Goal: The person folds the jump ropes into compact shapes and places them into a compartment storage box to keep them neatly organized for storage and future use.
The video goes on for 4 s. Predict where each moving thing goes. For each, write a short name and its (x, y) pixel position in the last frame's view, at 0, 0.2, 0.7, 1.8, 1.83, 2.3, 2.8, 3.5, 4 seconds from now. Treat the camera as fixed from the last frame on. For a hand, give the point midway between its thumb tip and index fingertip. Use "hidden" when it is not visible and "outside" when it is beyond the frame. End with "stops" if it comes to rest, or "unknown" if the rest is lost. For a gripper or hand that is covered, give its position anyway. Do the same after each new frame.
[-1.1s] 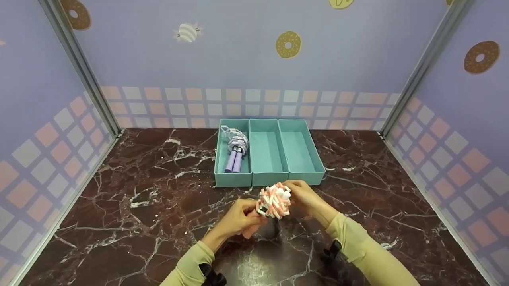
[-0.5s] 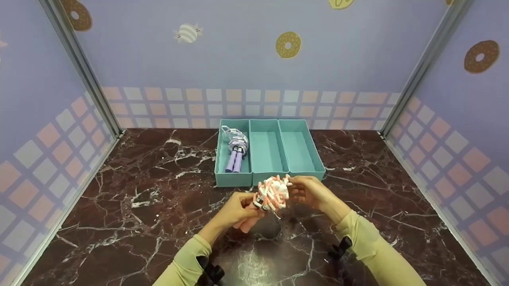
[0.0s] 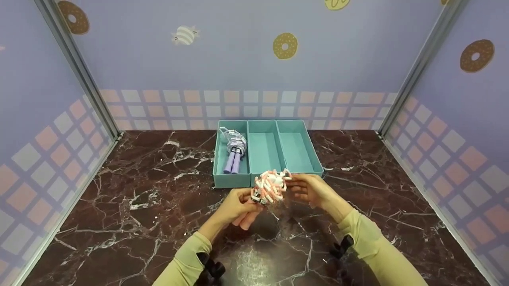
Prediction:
pink and white beaded jump rope: (266, 191) (267, 187) (266, 175) (265, 153) (265, 153) (262, 147) (261, 140) (261, 139) (268, 147)
left hand: (259, 199) (260, 194) (261, 182) (264, 159) (264, 158) (261, 151) (259, 141) (260, 140) (262, 136)
right hand: (288, 174) (288, 171) (292, 164) (310, 159) stops

